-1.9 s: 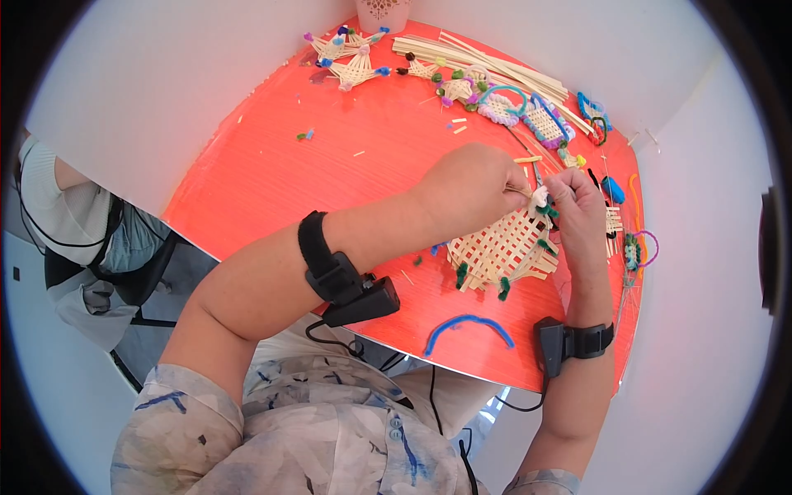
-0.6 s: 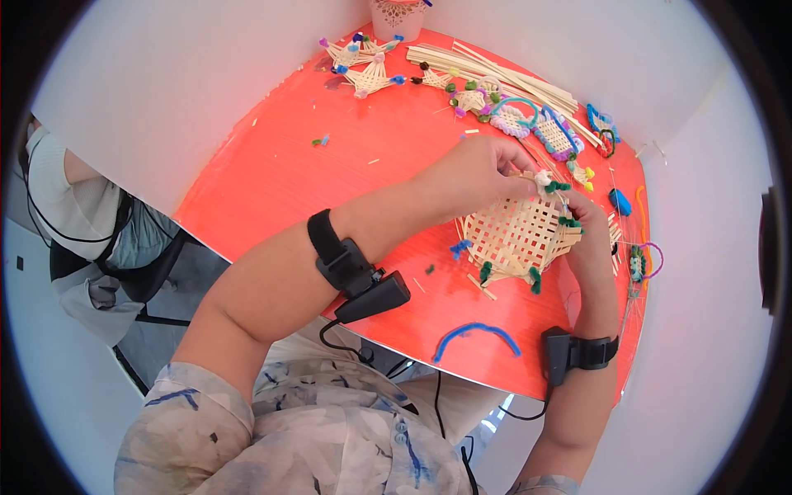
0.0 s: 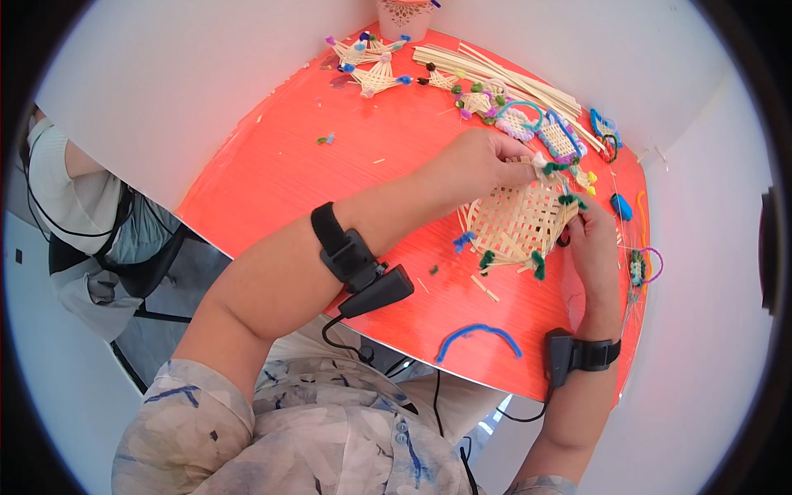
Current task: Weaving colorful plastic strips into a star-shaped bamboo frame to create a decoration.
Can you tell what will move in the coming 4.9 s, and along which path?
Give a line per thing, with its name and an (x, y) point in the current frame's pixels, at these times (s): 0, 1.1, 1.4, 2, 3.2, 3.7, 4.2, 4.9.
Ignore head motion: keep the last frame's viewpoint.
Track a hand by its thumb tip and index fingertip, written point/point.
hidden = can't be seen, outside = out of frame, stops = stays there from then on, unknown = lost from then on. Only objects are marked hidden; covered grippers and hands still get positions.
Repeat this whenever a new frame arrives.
woven bamboo star frame with green ties: (519, 222) (493, 211) (502, 212) (506, 220) (488, 209) (473, 155) (508, 228) (515, 259)
white pipe cleaner: (540, 165) (542, 194) (552, 199) (565, 187) (554, 192) (509, 109) (591, 210) (571, 188)
left hand: (538, 176)/(539, 176) (508, 171)/(509, 172) (524, 171)/(531, 167) (529, 182)/(542, 179) (508, 170)/(509, 166) (474, 115)/(469, 106) (532, 181)/(538, 178) (542, 223)/(537, 219)
right hand: (562, 211)/(556, 200) (573, 194)/(564, 198) (600, 192)/(604, 190) (591, 205)/(576, 188) (599, 187)/(599, 158) (598, 203)/(586, 206) (578, 206)/(572, 179) (583, 184)/(565, 183)

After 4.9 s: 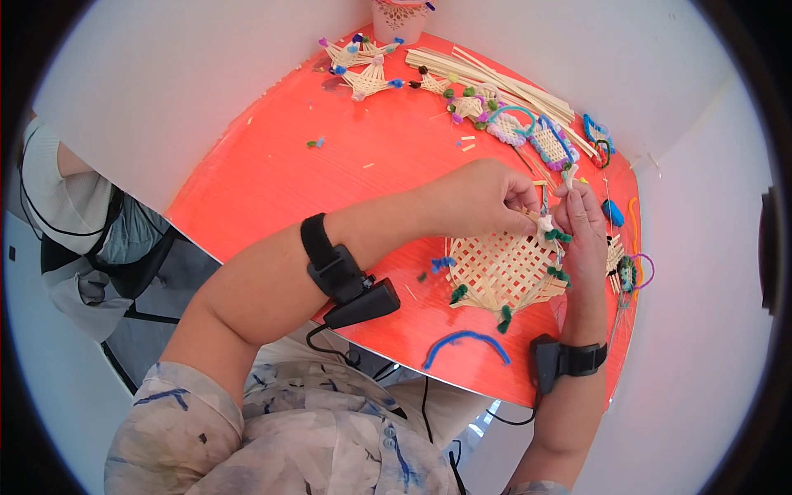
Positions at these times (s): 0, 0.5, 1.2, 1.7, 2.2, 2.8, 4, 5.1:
woven bamboo star frame with green ties: (505, 265) (497, 266) (489, 268) (498, 265) (503, 271) (503, 271) (490, 267) (505, 258)
white pipe cleaner: (563, 194) (537, 231) (537, 238) (540, 228) (548, 235) (548, 235) (544, 233) (549, 216)
left hand: (533, 230)/(527, 226) (519, 229)/(509, 222) (513, 235)/(509, 228) (520, 228)/(510, 210) (526, 235)/(521, 225) (527, 234)/(521, 226) (514, 230)/(510, 230) (520, 217)/(519, 215)
right hand: (575, 191)/(556, 190) (543, 234)/(541, 227) (541, 235)/(538, 232) (545, 219)/(530, 219) (544, 222)/(531, 225) (548, 224)/(536, 227) (560, 201)/(549, 203) (546, 219)/(545, 213)

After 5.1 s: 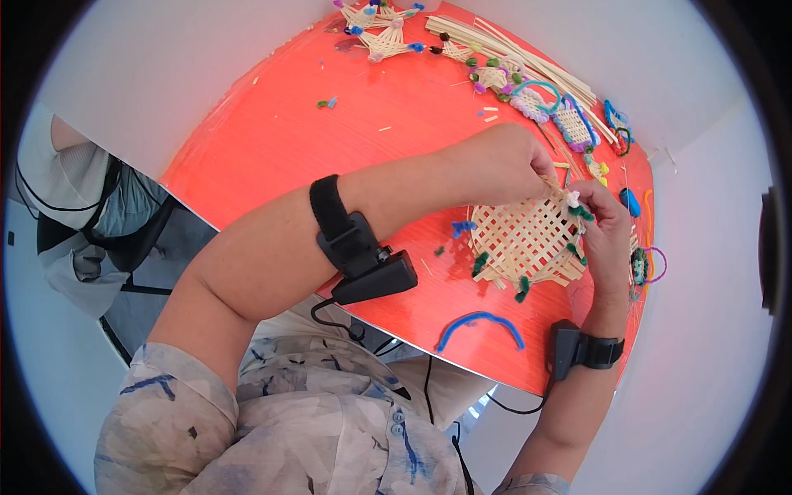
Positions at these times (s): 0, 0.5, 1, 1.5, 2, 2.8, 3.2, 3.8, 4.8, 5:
woven bamboo star frame with green ties: (525, 238) (529, 238) (526, 239) (524, 241) (521, 239) (517, 235) (517, 245) (509, 243) (508, 255) (512, 256)
white pipe cleaner: (572, 198) (573, 196) (570, 196) (569, 201) (567, 199) (572, 197) (562, 208) (535, 212) (594, 212) (604, 208)
left hand: (544, 196)/(542, 193) (549, 196)/(544, 191) (545, 195)/(539, 189) (544, 202)/(543, 199) (542, 200)/(540, 197) (535, 196)/(536, 192) (542, 208)/(542, 204) (532, 201)/(530, 193) (536, 216)/(540, 209) (539, 216)/(538, 209)
right hand: (569, 201)/(567, 195) (567, 204)/(567, 189) (573, 209)/(568, 193) (570, 199)/(571, 189) (568, 200)/(564, 199) (573, 195)/(567, 185) (565, 209)/(560, 204) (542, 226)/(553, 211) (647, 207)/(635, 201) (663, 194)/(651, 189)

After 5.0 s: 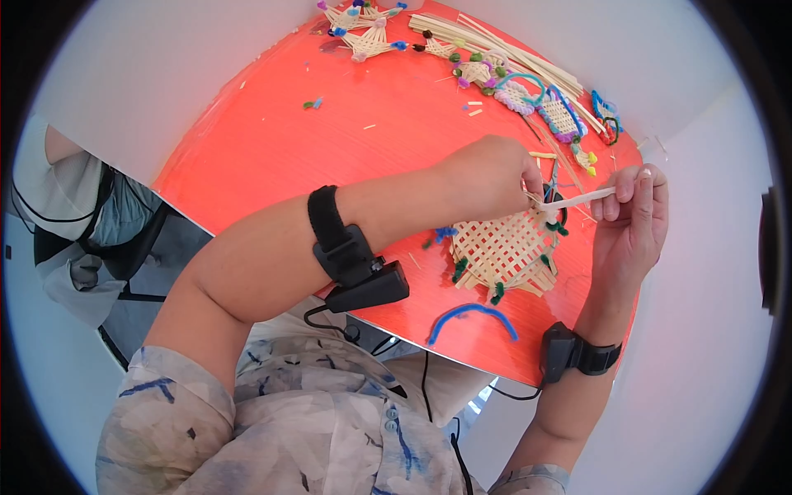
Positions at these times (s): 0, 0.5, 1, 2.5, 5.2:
woven bamboo star frame with green ties: (501, 247) (505, 234) (519, 225) (514, 263) (508, 234)
white pipe cleaner: (590, 196) (582, 214) (582, 234) (578, 218) (555, 185)
left hand: (526, 206)/(525, 200) (528, 199)/(528, 187) (540, 190)/(544, 177) (535, 237)/(552, 225) (522, 195)/(524, 184)
right hand: (650, 179)/(638, 173) (640, 176)/(632, 178) (645, 215)/(638, 214) (603, 166)/(589, 162) (565, 178)/(561, 168)

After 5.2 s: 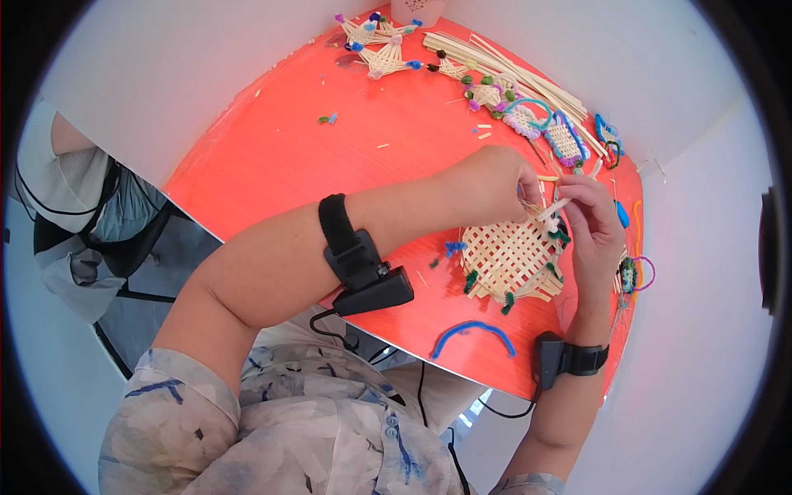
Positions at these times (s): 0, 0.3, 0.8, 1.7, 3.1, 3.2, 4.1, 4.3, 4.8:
woven bamboo star frame with green ties: (509, 254) (513, 233) (520, 234) (516, 260) (535, 238) (534, 236) (515, 253) (510, 250) (501, 259)
white pipe cleaner: (556, 208) (557, 228) (594, 197) (601, 217) (593, 254) (593, 251) (592, 243) (576, 246) (566, 259)
left hand: (524, 217)/(526, 207) (517, 194)/(517, 184) (539, 198)/(545, 190) (544, 232)/(549, 225) (550, 208)/(562, 201) (548, 207)/(560, 201) (544, 218)/(553, 210) (537, 216)/(545, 208) (534, 226)/(540, 219)
right hand: (565, 202)/(562, 192) (587, 242)/(573, 234) (625, 195)/(621, 176) (566, 227)/(567, 217) (577, 229)/(586, 217) (576, 228)/(585, 215) (565, 217)/(566, 222) (558, 213)/(557, 218) (555, 221)/(554, 229)

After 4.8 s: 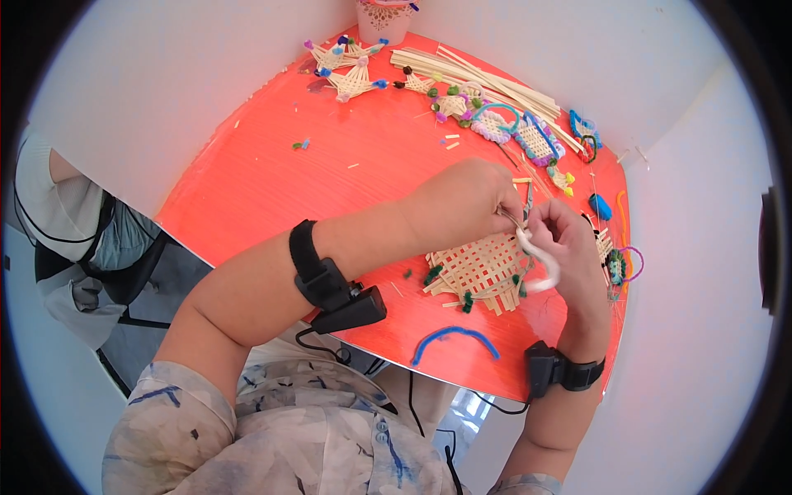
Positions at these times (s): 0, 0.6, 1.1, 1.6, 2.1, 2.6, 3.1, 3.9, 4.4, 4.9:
woven bamboo star frame with green ties: (478, 265) (479, 265) (475, 263) (471, 275) (466, 265) (481, 242) (487, 224) (497, 221) (489, 249) (494, 249)
white pipe cleaner: (544, 259) (512, 252) (542, 222) (532, 220) (527, 227) (559, 221) (557, 253) (516, 265) (498, 257) (510, 260)
left hand: (507, 229)/(513, 221) (504, 230)/(506, 222) (506, 234)/(504, 225) (504, 241)/(503, 233) (495, 227)/(492, 218) (499, 206)/(495, 200) (498, 180)/(498, 175) (501, 186)/(525, 182) (514, 214)/(518, 206) (516, 211)/(512, 208)
right hand: (529, 223)/(530, 230) (535, 218)/(531, 220) (550, 225)/(540, 201) (545, 203)/(540, 204) (543, 211)/(537, 213) (593, 216)/(579, 215) (569, 262)/(554, 267) (551, 210)/(549, 198) (541, 212)/(543, 207) (536, 213)/(535, 205)

